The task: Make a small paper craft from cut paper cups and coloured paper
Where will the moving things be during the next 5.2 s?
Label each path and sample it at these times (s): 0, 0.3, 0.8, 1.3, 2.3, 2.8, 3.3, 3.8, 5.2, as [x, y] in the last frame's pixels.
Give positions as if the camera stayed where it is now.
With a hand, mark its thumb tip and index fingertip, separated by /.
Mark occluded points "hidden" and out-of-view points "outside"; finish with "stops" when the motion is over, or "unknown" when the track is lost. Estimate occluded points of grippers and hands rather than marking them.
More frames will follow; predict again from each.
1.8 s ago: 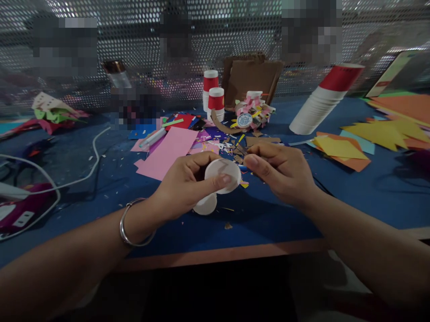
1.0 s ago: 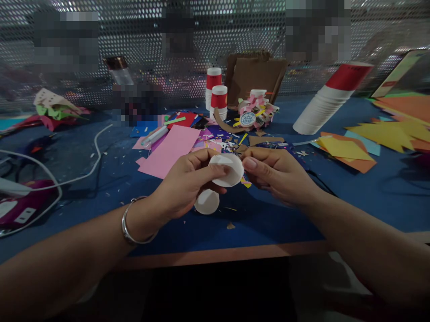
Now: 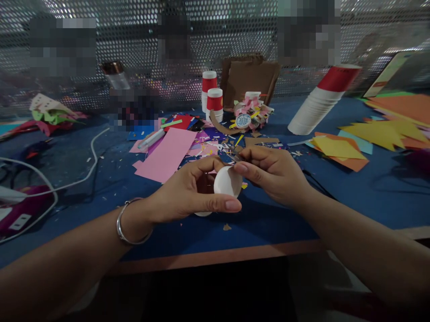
white paper cup base: [228, 182] [232, 185] [219, 162] [210, 155] [212, 160] [210, 160] [213, 162] [212, 165] [215, 198]
small metal thread snips: [235, 157] [236, 158] [237, 158] [233, 169] [229, 172] [228, 172] [229, 170] [231, 173] [236, 182]
left hand: [244, 213]/[224, 185] [246, 214]/[226, 191] [235, 184]/[209, 153] [224, 175]/[205, 144] [227, 179]/[208, 151] [218, 178]/[212, 151] [215, 178]/[225, 147] [215, 178]/[230, 148] [224, 205]/[211, 210]
right hand: [231, 165]/[243, 174] [229, 170]/[242, 176] [232, 168]/[243, 175] [225, 176]/[243, 185] [226, 177]/[243, 189] [227, 175]/[243, 189] [227, 174]/[248, 189] [225, 179]/[256, 189] [220, 192]/[230, 195]

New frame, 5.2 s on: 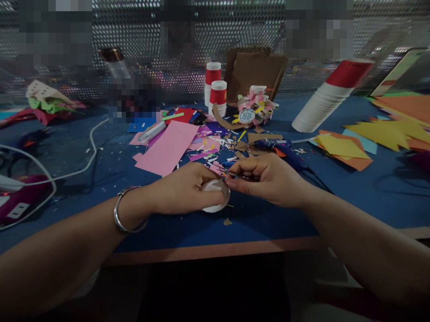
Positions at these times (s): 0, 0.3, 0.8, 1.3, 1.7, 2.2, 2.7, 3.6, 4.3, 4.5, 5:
white paper cup base: [216, 192] [217, 195] [221, 186] [216, 172] [216, 173] [218, 179] [218, 178] [217, 177] [216, 173] [216, 173] [218, 182]
small metal thread snips: [239, 176] [240, 174] [245, 162] [236, 161] [233, 165] [232, 172] [234, 168] [233, 164] [235, 161] [234, 160] [242, 163]
left hand: [226, 200]/[212, 205] [232, 200]/[219, 206] [238, 192]/[227, 195] [232, 173]/[214, 183] [230, 175]/[217, 185] [231, 181]/[215, 191] [237, 184]/[218, 190] [237, 180]/[220, 188] [238, 172]/[222, 184] [239, 173]/[224, 184] [237, 191]/[224, 190]
right hand: [222, 186]/[232, 190] [225, 183]/[231, 189] [225, 173]/[235, 180] [230, 168]/[236, 174] [228, 175]/[234, 180] [228, 179]/[241, 188] [228, 177]/[244, 185] [228, 171]/[243, 182] [230, 164]/[240, 179] [231, 163]/[243, 178] [226, 177]/[236, 178]

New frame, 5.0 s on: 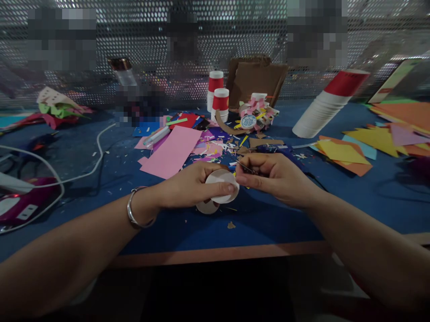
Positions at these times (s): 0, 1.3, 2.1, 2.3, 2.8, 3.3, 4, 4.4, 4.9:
white paper cup base: [222, 186] [223, 180] [220, 176] [222, 177] [226, 182] [223, 180] [223, 180] [220, 175] [214, 170]
small metal thread snips: [247, 168] [250, 163] [239, 167] [239, 168] [240, 171] [238, 168] [241, 166] [241, 161] [242, 158]
left hand: [241, 195]/[228, 194] [242, 182]/[229, 186] [241, 174]/[226, 182] [240, 176]/[228, 181] [246, 183]/[231, 190] [248, 176]/[230, 187] [249, 176]/[232, 190] [241, 172]/[231, 180] [231, 167]/[224, 173]
right hand: [231, 181]/[240, 182] [235, 171]/[242, 174] [236, 177]/[243, 182] [235, 177]/[242, 183] [236, 177]/[246, 185] [233, 176]/[243, 185] [236, 173]/[246, 186] [236, 169]/[245, 178] [239, 164]/[245, 174]

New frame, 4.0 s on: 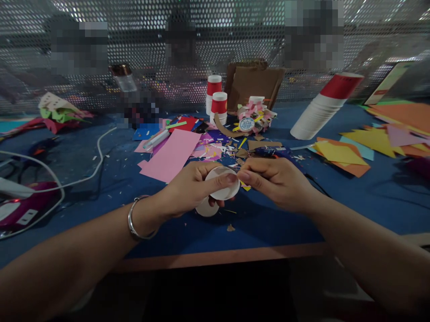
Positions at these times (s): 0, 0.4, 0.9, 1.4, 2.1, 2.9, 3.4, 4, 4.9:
white paper cup base: [222, 183] [219, 178] [213, 173] [215, 177] [219, 180] [221, 181] [218, 176] [222, 189] [220, 190]
small metal thread snips: [240, 169] [240, 164] [241, 161] [236, 168] [237, 171] [239, 171] [243, 158] [238, 171] [246, 174]
left hand: [248, 179]/[231, 193] [240, 175]/[230, 183] [230, 170]/[223, 176] [230, 174]/[221, 183] [237, 182]/[224, 186] [241, 182]/[227, 188] [238, 173]/[231, 182] [240, 192]/[226, 197] [240, 197]/[227, 198]
right hand: [235, 176]/[245, 189] [234, 172]/[244, 181] [237, 167]/[244, 177] [233, 176]/[239, 181] [234, 179]/[241, 187] [236, 177]/[244, 186] [240, 163]/[252, 177] [232, 185]/[242, 184] [232, 190]/[236, 186]

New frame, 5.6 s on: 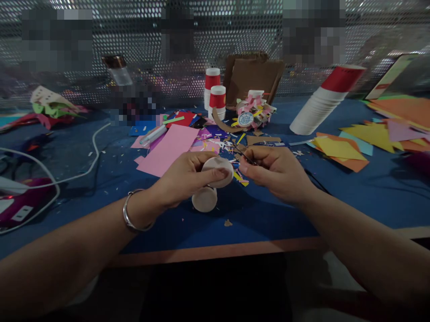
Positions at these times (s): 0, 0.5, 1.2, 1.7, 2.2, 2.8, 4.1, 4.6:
white paper cup base: [218, 172] [218, 161] [227, 175] [229, 173] [215, 153] [216, 152] [214, 152] [217, 157]
small metal thread snips: [246, 159] [242, 158] [251, 157] [245, 150] [236, 157] [233, 166] [236, 164] [237, 162]
left hand: [235, 174]/[227, 175] [230, 159]/[210, 155] [231, 158]/[225, 165] [231, 184]/[235, 158] [222, 174]/[220, 141] [220, 173]/[222, 138] [219, 171]/[221, 141] [218, 172]/[230, 148]
right hand: [235, 167]/[247, 175] [225, 171]/[239, 170] [231, 169]/[237, 166] [241, 153]/[240, 159] [232, 163]/[233, 166] [225, 175]/[237, 182] [229, 171]/[243, 182] [230, 170]/[245, 183]

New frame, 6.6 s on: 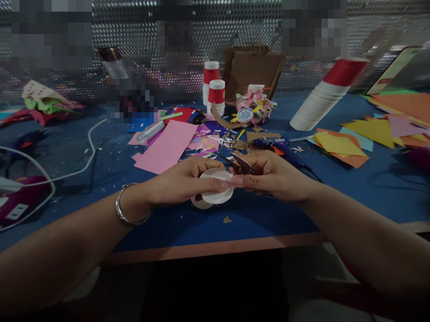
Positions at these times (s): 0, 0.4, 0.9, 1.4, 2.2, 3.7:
white paper cup base: [216, 186] [221, 190] [219, 166] [222, 168] [220, 168] [215, 171]
small metal thread snips: [242, 165] [247, 166] [234, 160] [237, 163] [235, 162] [230, 158]
left hand: [237, 187]/[224, 189] [240, 192]/[230, 195] [233, 170]/[224, 171] [232, 175]/[232, 174] [230, 177]/[229, 175] [233, 173]/[218, 174]
right hand: [229, 182]/[240, 185] [234, 184]/[245, 186] [229, 169]/[237, 174] [227, 174]/[241, 175] [227, 174]/[247, 177] [227, 166]/[245, 179]

